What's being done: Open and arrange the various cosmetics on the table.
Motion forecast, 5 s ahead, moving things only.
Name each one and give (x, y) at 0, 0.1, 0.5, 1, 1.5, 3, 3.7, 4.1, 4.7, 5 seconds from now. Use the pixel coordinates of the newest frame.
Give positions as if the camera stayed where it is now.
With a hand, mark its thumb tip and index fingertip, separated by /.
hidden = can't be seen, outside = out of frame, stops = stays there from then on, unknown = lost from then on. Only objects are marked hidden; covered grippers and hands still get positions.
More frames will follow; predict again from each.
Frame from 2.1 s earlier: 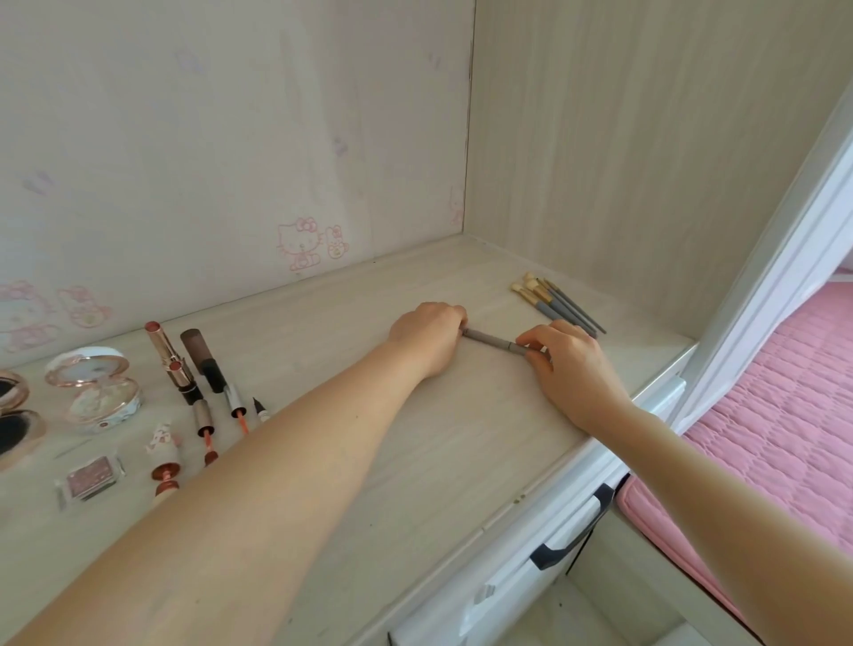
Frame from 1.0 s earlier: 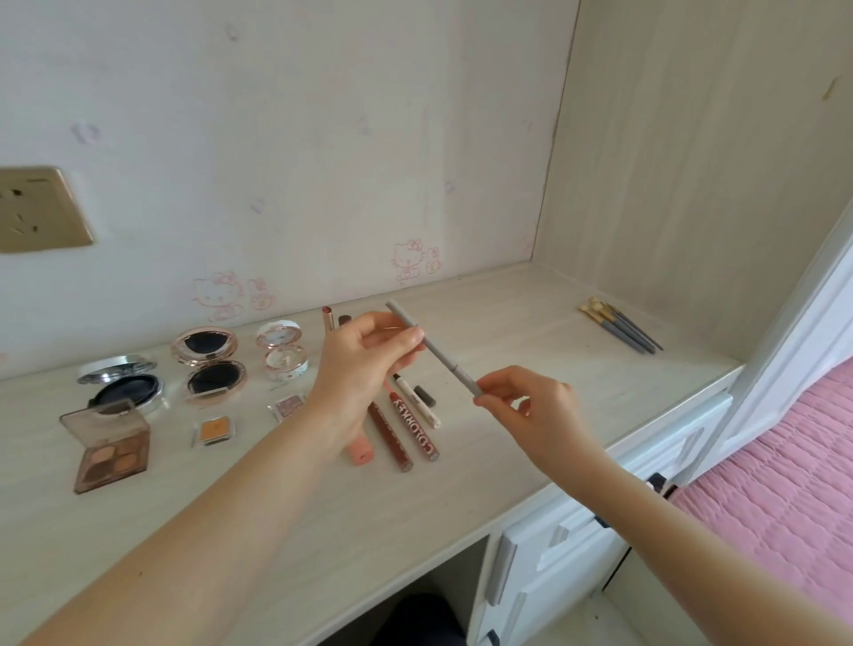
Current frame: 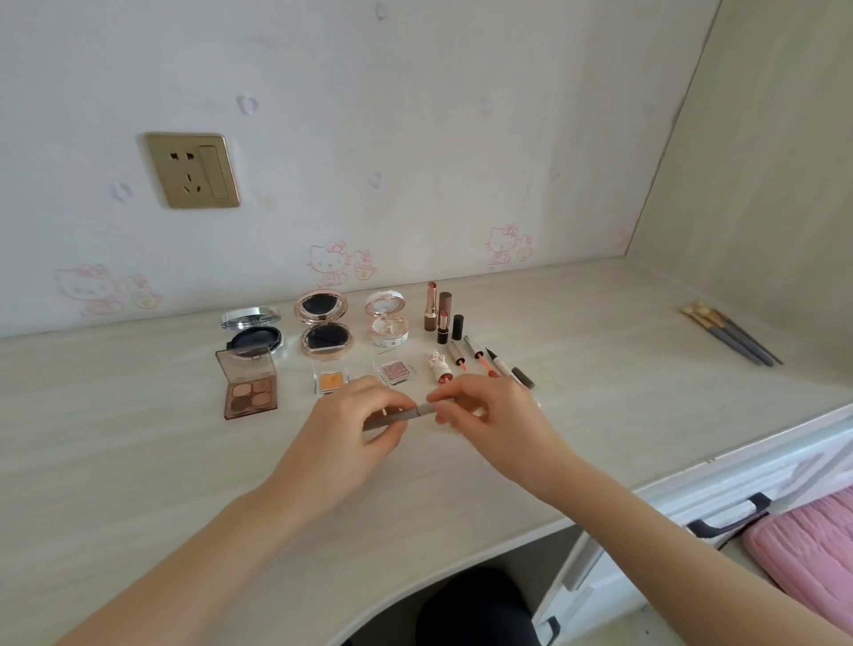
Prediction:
gray eyebrow pencil: (384, 420) (380, 425) (396, 441) (392, 450) (366, 435) (493, 453) (558, 421) (557, 419) (552, 396) (546, 389)
small gray pencil cap: (428, 409) (419, 418) (412, 440) (421, 434) (430, 428) (568, 387) (597, 388) (595, 389) (587, 394) (576, 384)
left hand: (403, 423)/(418, 411) (395, 428)/(405, 421) (408, 441)/(393, 446) (405, 461)/(390, 450) (360, 443)/(367, 441) (520, 402)/(527, 392) (577, 373)/(568, 366) (583, 377)/(567, 382) (572, 427)/(577, 407) (577, 414)/(571, 407)
right hand: (436, 404)/(425, 401) (429, 415)/(417, 407) (421, 433)/(418, 427) (424, 442)/(414, 431) (439, 430)/(435, 419) (562, 397)/(560, 374) (588, 393)/(589, 373) (590, 396)/(591, 372) (599, 399)/(587, 383) (586, 388)/(577, 375)

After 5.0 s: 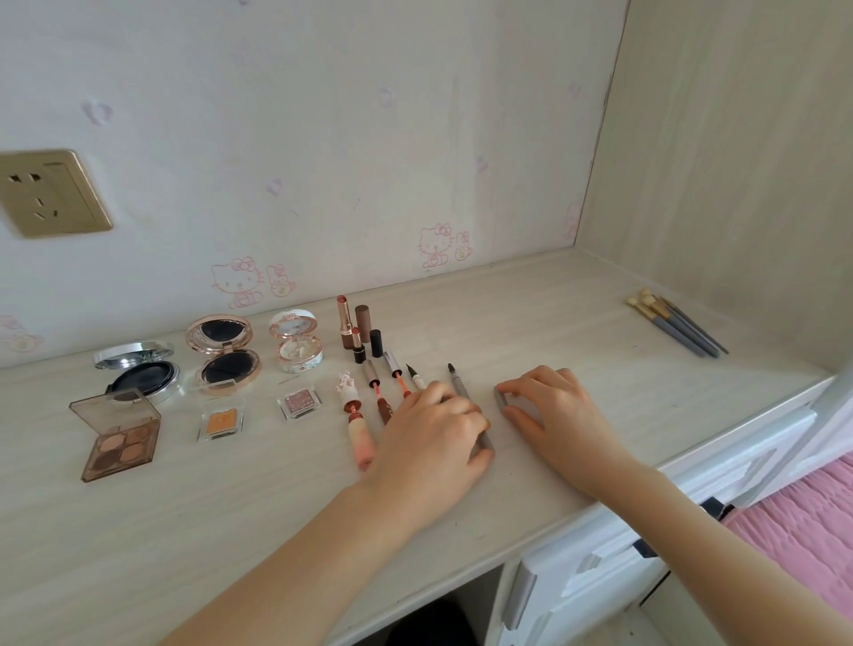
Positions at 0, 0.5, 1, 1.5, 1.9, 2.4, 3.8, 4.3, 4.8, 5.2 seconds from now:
gray eyebrow pencil: (469, 406) (447, 404) stops
small gray pencil cap: (501, 398) (460, 394) (453, 393) (458, 392) stops
pair of large makeup brushes: (669, 326) (669, 326) (669, 326) (669, 326) (669, 326) (669, 326) (663, 324) (662, 322) (603, 311) (566, 320)
bunch of thin makeup brushes: (692, 325) (692, 325) (692, 325) (692, 325) (692, 325) (692, 325) (700, 326) (704, 323) (675, 317) (658, 323)
left hand: (490, 438)/(488, 429) (471, 433)/(464, 416) (469, 432)/(462, 414) (517, 385)/(525, 377) (593, 361)/(604, 355) (659, 327)/(655, 314) (630, 294)/(613, 291) (638, 309)/(625, 302) (616, 309)/(597, 313) (576, 307)/(570, 319)
right hand: (508, 404)/(500, 389) (467, 403)/(459, 383) (462, 402)/(453, 381) (559, 384)/(548, 370) (668, 378)/(654, 367) (721, 321)/(710, 314) (696, 315)/(699, 324) (684, 321)/(699, 325) (666, 313)/(681, 313) (666, 333)/(667, 331)

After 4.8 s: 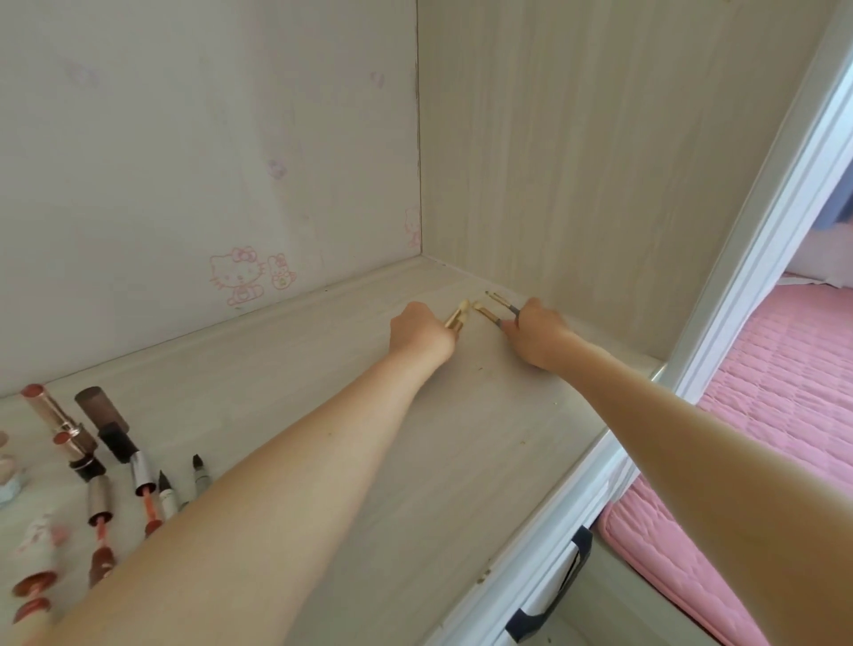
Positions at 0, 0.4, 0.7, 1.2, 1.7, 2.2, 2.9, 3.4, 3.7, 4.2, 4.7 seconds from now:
pair of large makeup brushes: (444, 330) (397, 353) (320, 378) outside outside outside outside outside outside outside outside
bunch of thin makeup brushes: (520, 324) (503, 334) (460, 355) (188, 508) outside outside outside outside outside outside outside
left hand: (457, 327)/(439, 333) (406, 335)/(403, 350) (329, 347)/(335, 368) outside outside outside outside outside outside outside outside
right hand: (510, 322)/(526, 318) (513, 344)/(515, 341) (457, 345)/(443, 363) (164, 500)/(116, 519) outside outside outside outside outside outside outside

